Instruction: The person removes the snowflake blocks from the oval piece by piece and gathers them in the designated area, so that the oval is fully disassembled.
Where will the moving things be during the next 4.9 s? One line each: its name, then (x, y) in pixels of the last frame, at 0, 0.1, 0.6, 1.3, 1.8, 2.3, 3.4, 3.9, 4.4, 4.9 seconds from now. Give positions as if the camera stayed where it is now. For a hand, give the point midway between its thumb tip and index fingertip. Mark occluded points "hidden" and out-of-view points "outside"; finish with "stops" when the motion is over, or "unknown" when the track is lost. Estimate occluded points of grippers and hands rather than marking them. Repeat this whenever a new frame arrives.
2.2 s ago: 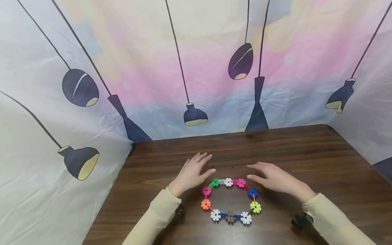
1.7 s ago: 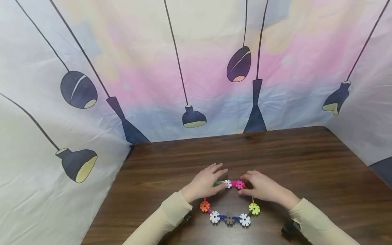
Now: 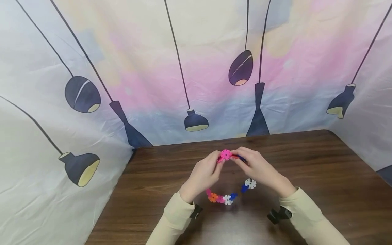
chain of multicolored snowflake blocks: (229, 181) (229, 181) (230, 181) (231, 175) (232, 183) (230, 192) (231, 196) (228, 198) (231, 206) (232, 209)
red snowflake block: (234, 157) (234, 156) (237, 156) (247, 154) (245, 160) (240, 161) (233, 166) (228, 165) (226, 171) (226, 173)
blue snowflake block: (242, 159) (241, 159) (245, 158) (255, 156) (252, 160) (246, 160) (239, 164) (234, 164) (232, 169) (232, 171)
yellow snowflake block: hidden hidden hidden hidden hidden (254, 175) (249, 176) (245, 170) (246, 172) (247, 174)
left hand: (220, 161) (219, 162) (218, 163) (214, 155) (214, 167) (209, 175) (226, 169) (222, 168) (223, 173) (223, 176)
right hand: (225, 159) (225, 159) (227, 159) (234, 154) (236, 161) (235, 163) (230, 166) (226, 167) (225, 171) (225, 173)

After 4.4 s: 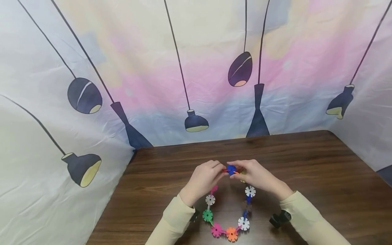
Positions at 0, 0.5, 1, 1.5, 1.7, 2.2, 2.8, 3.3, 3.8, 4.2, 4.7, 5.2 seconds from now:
red snowflake block: (225, 171) (225, 173) (219, 168) (193, 149) (189, 151) (189, 163) (189, 168) stops
left hand: (222, 174) (222, 176) (216, 170) (191, 154) (187, 154) (185, 167) (182, 173) (183, 171) (199, 166) (213, 169) (221, 174) (220, 175)

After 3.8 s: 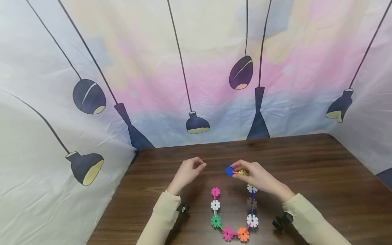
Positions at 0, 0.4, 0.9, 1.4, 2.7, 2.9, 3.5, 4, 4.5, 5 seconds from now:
blue snowflake block: (230, 171) (228, 172) (228, 172) (227, 173) (224, 171) (224, 172) (224, 171) (224, 171) (213, 161) (196, 159)
left hand: (200, 166) (214, 169) (221, 175) (220, 175) (217, 175) (218, 176) (218, 175) (218, 174) (206, 165) (189, 162)

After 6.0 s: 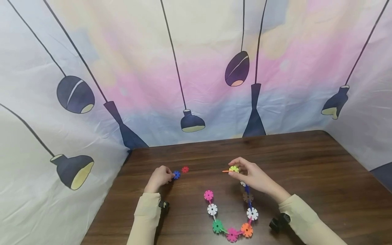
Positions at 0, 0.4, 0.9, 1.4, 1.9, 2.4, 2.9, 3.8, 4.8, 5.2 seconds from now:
chain of multicolored snowflake blocks: (232, 206) (231, 206) (231, 207) (232, 207) (230, 212) (229, 216) (230, 216) (229, 218) (226, 220) (230, 221)
orange snowflake block: (227, 171) (226, 172) (225, 172) (225, 172) (224, 177) (222, 180) (224, 180) stops
yellow snowflake block: (234, 170) (232, 171) (233, 171) (233, 172) (231, 175) (230, 178) (231, 178) (230, 179) stops
left hand: (167, 178) (166, 179) (165, 176) (192, 167) (216, 180) (217, 183) (218, 183) stops
right hand: (225, 170) (225, 171) (225, 171) (225, 172) (223, 175) (222, 178) (224, 178) (223, 178) (224, 183) (226, 183)

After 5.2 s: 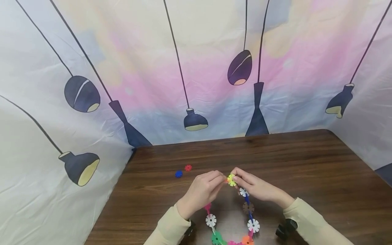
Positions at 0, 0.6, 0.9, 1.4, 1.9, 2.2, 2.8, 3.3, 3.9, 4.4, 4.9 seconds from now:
chain of multicolored snowflake blocks: (232, 218) (232, 214) (240, 207) (238, 205) (237, 204) (237, 204) (239, 206) (240, 205) (242, 205) (241, 209) (241, 212)
orange snowflake block: (227, 180) (226, 177) (222, 177) (192, 154) (164, 150) (166, 157) (165, 174) (165, 177) stops
yellow snowflake block: (232, 180) (232, 177) (239, 171) (237, 170) (236, 168) (236, 168) (235, 169) (235, 169) (235, 169) (232, 172) (230, 174)
left hand: (222, 183) (219, 181) (217, 179) (188, 157) (161, 151) (161, 157) (160, 175) (160, 178) (165, 171) (193, 168) (219, 175)
right hand: (228, 181) (228, 179) (235, 173) (233, 170) (233, 171) (233, 171) (232, 172) (232, 172) (231, 172) (229, 174) (227, 176)

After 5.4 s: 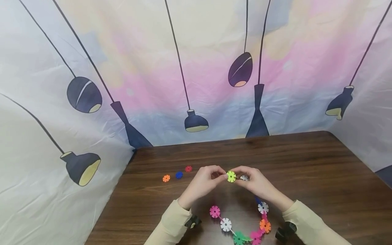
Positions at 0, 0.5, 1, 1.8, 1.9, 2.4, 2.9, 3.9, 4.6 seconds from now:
chain of multicolored snowflake blocks: (242, 213) (234, 208) stops
yellow snowflake block: (231, 176) (224, 172) (222, 174) (221, 176) (221, 177) (221, 177) (220, 179) (221, 176) (220, 173)
left hand: (223, 178) (217, 173) (220, 179) (219, 181) (219, 181) (218, 182) (218, 185) (219, 181) (218, 179)

